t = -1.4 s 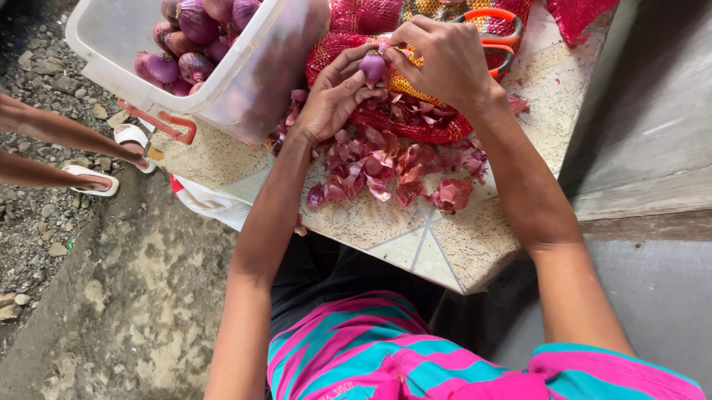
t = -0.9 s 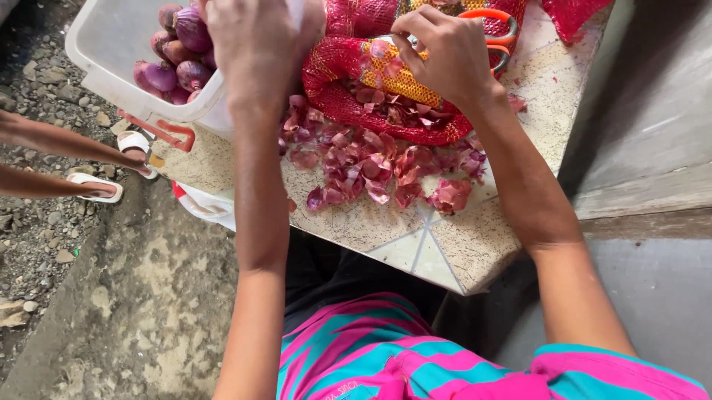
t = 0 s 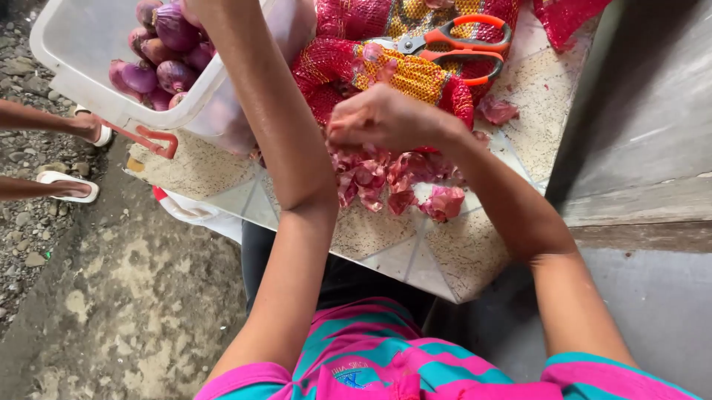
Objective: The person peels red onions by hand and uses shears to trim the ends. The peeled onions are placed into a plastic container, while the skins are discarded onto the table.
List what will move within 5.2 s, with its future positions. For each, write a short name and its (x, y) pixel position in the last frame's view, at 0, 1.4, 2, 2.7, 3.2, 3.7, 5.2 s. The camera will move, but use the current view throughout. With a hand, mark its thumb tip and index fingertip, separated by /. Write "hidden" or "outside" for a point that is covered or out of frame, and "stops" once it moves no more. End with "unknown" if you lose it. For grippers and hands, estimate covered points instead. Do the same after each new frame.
orange-handled shears: (434, 46) hidden (511, 2) outside outside outside outside
red and yellow mesh sack: (398, 56) (418, 34) (441, 18) (446, 5) (436, 7) outside (436, 6)
left hand: (340, 50)/(324, 42) (363, 62)/(395, 20) (418, 36)/outside (408, 26)/(403, 6) (448, 29)/(425, 8) (447, 33)/(450, 5) (413, 97)/(442, 82)
right hand: (337, 146)/(320, 124) (446, 23)/outside (463, 15)/outside (459, 17)/outside (457, 17)/outside (474, 10)/outside (463, 31)/(506, 5)

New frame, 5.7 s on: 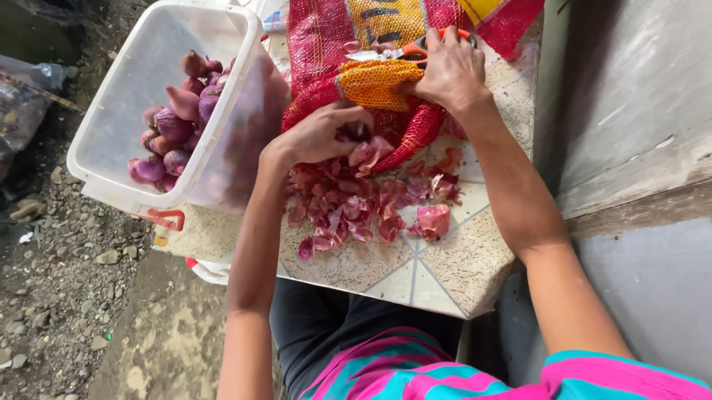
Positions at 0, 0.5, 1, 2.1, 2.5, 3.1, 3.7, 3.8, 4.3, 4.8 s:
small red onion with skin: (349, 132) (351, 107) hidden (302, 56) (303, 59) (275, 102) (308, 128) stops
orange-handled shears: (407, 52) (405, 53) (403, 54) (357, 70) (365, 53) (399, 64) (366, 101) stops
red and yellow mesh sack: (373, 61) (368, 82) (364, 78) (358, 42) stops
left hand: (362, 146)/(371, 131) (351, 111)/(363, 105) (378, 131)/(364, 119) (300, 46)/(307, 47) (297, 42)/(307, 58) (285, 93)/(282, 87) (283, 112)/(314, 113) (282, 112)/(311, 117) stops

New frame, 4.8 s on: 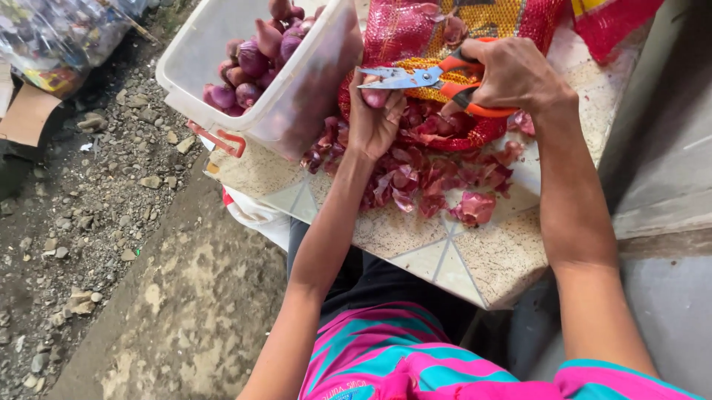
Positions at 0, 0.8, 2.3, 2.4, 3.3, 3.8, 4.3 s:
small red onion with skin: (375, 92) (385, 91) (381, 93) (386, 95) (380, 100) (381, 104) (383, 105)
orange-handled shears: (438, 78) (454, 77) (459, 89) (462, 92) (453, 94) stops
left hand: (356, 73)/(379, 88) (384, 92)/(385, 59) (400, 91)/(398, 75) (402, 91)/(400, 76) (392, 92)/(390, 83) stops
right hand: (443, 101)/(453, 70) (456, 106)/(482, 86) (458, 104)/(480, 92) (461, 104)/(484, 91) (466, 110)/(480, 100) (479, 111)/(474, 97) (470, 120)/(469, 108)

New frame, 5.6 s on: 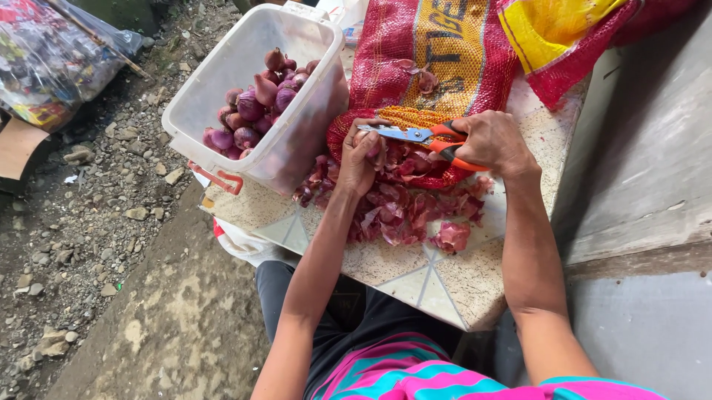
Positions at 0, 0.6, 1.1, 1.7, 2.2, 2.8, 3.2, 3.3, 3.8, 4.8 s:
small red onion with skin: (370, 142) (373, 129) (376, 127) (373, 124) (365, 120) (362, 117) (370, 127) (373, 129) (372, 125) (374, 120)
orange-handled shears: (432, 137) (434, 129) (436, 124) (438, 124) (437, 124) (441, 118) (437, 127) (438, 127) (439, 124) (441, 121)
left hand: (375, 132)/(375, 126) (370, 137)/(369, 114) (379, 133)/(371, 111) (372, 131)/(367, 108) (362, 126)/(360, 102) (359, 125)/(353, 112) (367, 127)/(371, 104) (373, 131)/(376, 102) (372, 130)/(369, 107) (368, 127)/(369, 103)
right hand: (437, 152)/(452, 143) (436, 146)/(452, 141) (450, 142)/(463, 135) (447, 140)/(461, 134) (440, 139)/(458, 135) (455, 135)/(466, 131) (440, 143)/(459, 137) stops

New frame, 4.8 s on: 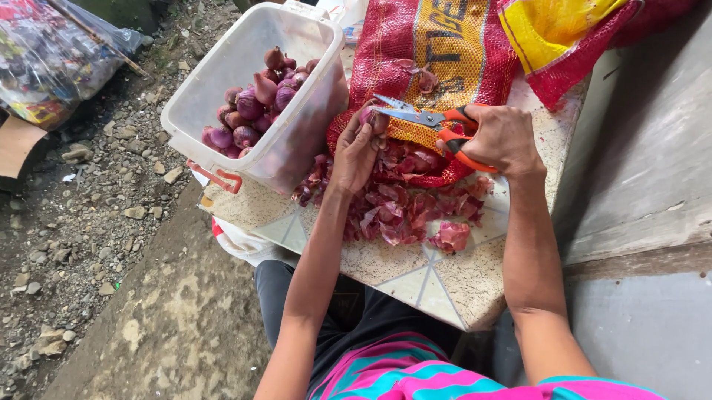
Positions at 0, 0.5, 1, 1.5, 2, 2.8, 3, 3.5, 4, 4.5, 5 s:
left hand: (367, 127)/(369, 102) (381, 134)/(371, 109) (380, 133)/(370, 111) (386, 138)/(372, 119) (378, 132)/(374, 110) (380, 136)/(377, 106) (377, 138)/(370, 100) (379, 137)/(368, 106) (385, 141)/(366, 119) (382, 133)/(362, 103) (392, 138)/(378, 108)
right hand: (441, 138)/(461, 133) (447, 139)/(465, 133) (446, 144)/(461, 138) (446, 143)/(463, 137) (443, 145)/(461, 136) (464, 136)/(471, 132) (451, 133)/(465, 118) (441, 139)/(454, 124) (444, 133)/(470, 120) (448, 143)/(463, 128) (445, 135)/(455, 125)

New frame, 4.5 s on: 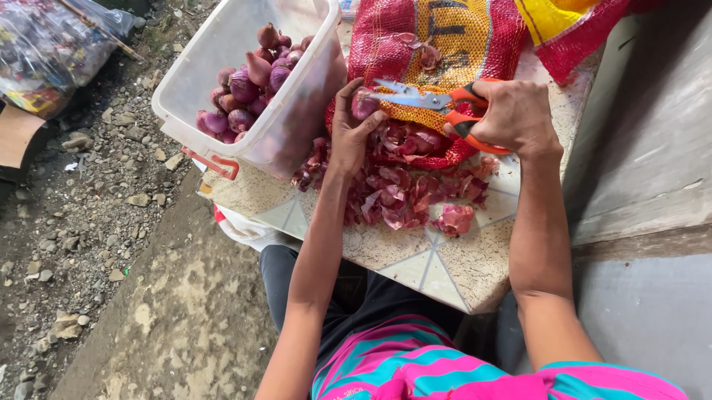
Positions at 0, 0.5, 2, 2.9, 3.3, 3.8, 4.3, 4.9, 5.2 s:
small red onion with skin: (365, 106) (378, 108) (380, 111) (384, 107) (380, 104) (380, 102) (381, 105) stops
left hand: (382, 112)/(361, 81) (393, 118)/(378, 85) (396, 124)/(376, 98) (395, 122)/(378, 82) (388, 115)/(375, 83) (388, 118)/(374, 84) (391, 121)/(374, 96) stops
right hand: (452, 121)/(467, 105) (449, 113)/(459, 102) (481, 116)/(486, 114) (458, 113)/(483, 113) (456, 107)/(485, 106) (452, 120)/(469, 109) (475, 104)/(487, 104) (455, 119)/(474, 110) (455, 112)/(485, 110)

